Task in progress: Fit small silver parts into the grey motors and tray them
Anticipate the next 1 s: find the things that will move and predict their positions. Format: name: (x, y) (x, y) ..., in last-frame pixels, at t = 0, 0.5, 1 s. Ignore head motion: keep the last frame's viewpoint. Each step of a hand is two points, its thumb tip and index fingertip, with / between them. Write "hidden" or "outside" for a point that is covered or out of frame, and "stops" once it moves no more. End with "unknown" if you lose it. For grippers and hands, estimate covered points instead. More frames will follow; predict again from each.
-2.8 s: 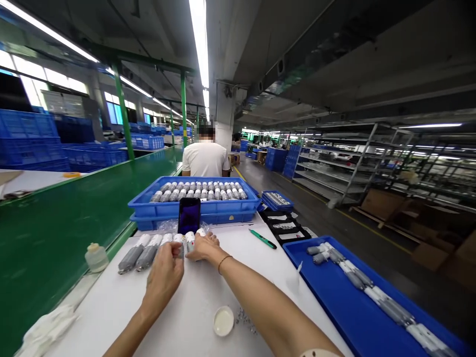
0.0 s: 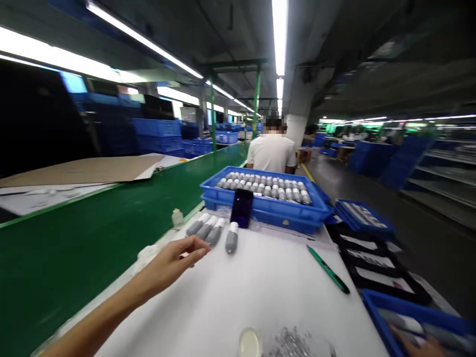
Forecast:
left hand: (210, 245)/(206, 254) (217, 239)/(215, 233) (219, 239)/(218, 234)

